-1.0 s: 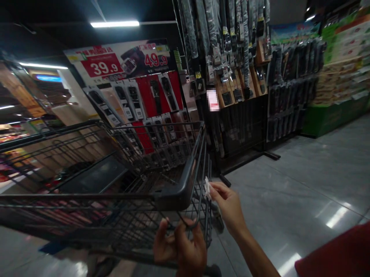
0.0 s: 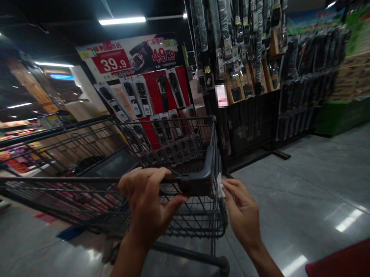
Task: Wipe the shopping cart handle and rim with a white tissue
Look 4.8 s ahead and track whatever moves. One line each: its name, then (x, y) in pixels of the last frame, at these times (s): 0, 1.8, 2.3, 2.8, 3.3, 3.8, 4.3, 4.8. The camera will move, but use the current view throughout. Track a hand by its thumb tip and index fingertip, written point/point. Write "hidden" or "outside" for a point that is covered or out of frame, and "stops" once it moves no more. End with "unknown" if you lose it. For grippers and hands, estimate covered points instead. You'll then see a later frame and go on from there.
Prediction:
black wire shopping cart: (142, 181) hidden hidden hidden (146, 177) (143, 171) (148, 165) (150, 161)
crumpled white tissue: (220, 186) (215, 150) (217, 160) (222, 182) (222, 168) (222, 160) (226, 150) (230, 153)
right hand: (226, 190)/(219, 184) (218, 153)/(215, 146) (221, 163)/(217, 161) (224, 181)/(221, 181) (220, 167)/(220, 168) (222, 158)/(223, 159) (225, 152)/(223, 150) (231, 152)/(229, 149)

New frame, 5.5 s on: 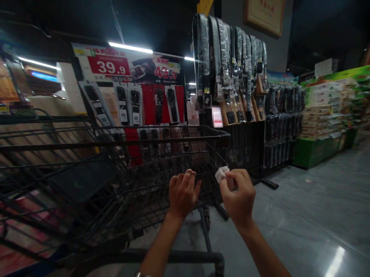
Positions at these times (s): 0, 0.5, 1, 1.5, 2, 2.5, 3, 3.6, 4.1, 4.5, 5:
black wire shopping cart: (124, 181) (120, 184) (124, 184) (120, 182) (116, 183) (113, 186) (115, 187) (119, 183) stops
crumpled white tissue: (222, 175) (206, 175) (212, 173) (209, 180) (206, 174) (199, 177) (205, 190) (196, 187) (204, 196) (204, 183) (215, 186)
left hand: (199, 180)/(195, 173) (196, 180)/(196, 173) (194, 182)/(198, 171) (193, 186)/(198, 174) (181, 185)/(180, 175) (180, 186)/(181, 176) (182, 183)/(183, 173) (183, 183)/(184, 172) (183, 183)/(184, 172) (182, 184)/(183, 172) (189, 190)/(185, 174)
right hand: (224, 177)/(222, 178) (211, 181)/(205, 180) (215, 178)/(211, 179) (211, 183)/(208, 181) (211, 178)/(207, 174) (204, 183)/(197, 178) (208, 192)/(207, 195) (201, 193)/(195, 191) (209, 198)/(205, 198) (209, 187)/(204, 182) (219, 188)/(216, 187)

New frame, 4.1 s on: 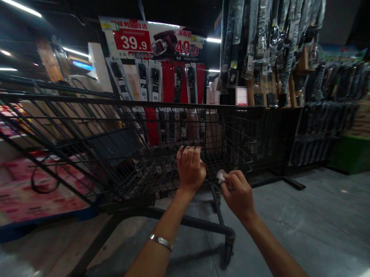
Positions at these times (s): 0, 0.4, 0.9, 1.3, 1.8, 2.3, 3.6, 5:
crumpled white tissue: (221, 176) (223, 162) (235, 167) (227, 170) (227, 174) (237, 169) (208, 185) (208, 179)
left hand: (199, 160)/(201, 148) (198, 161)/(201, 148) (205, 167)/(202, 149) (204, 173)/(201, 160) (197, 174)/(195, 166) (196, 173)/(197, 166) (199, 193)/(199, 179) (199, 192)/(199, 178)
right hand: (227, 179)/(223, 178) (228, 167)/(223, 161) (240, 170)/(237, 168) (233, 173)/(228, 171) (234, 176)/(229, 176) (240, 174)/(240, 169) (216, 192)/(208, 188) (215, 183)/(210, 181)

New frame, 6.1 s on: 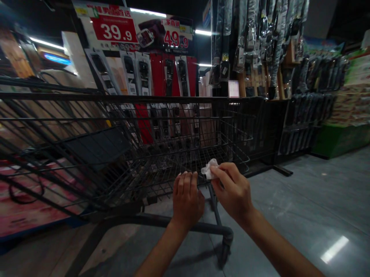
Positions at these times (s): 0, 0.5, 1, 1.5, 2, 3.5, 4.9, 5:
black wire shopping cart: (127, 150) (128, 149) (129, 149) (131, 150) (131, 149) (138, 150) stops
crumpled white tissue: (209, 169) (208, 181) (221, 164) (221, 178) (225, 178) (252, 168) (247, 167) (248, 168)
left hand: (198, 190)/(196, 172) (196, 190)/(196, 171) (200, 186)/(196, 171) (203, 184)/(195, 172) (204, 184)/(196, 172) (198, 183)/(198, 169) (196, 186)/(195, 172) (196, 186)/(195, 172)
right hand: (215, 174)/(209, 170) (213, 182)/(210, 184) (228, 170)/(221, 166) (226, 181)/(223, 184) (227, 181)/(225, 183) (251, 171)/(250, 169) (247, 169)/(242, 166) (249, 169)/(244, 166)

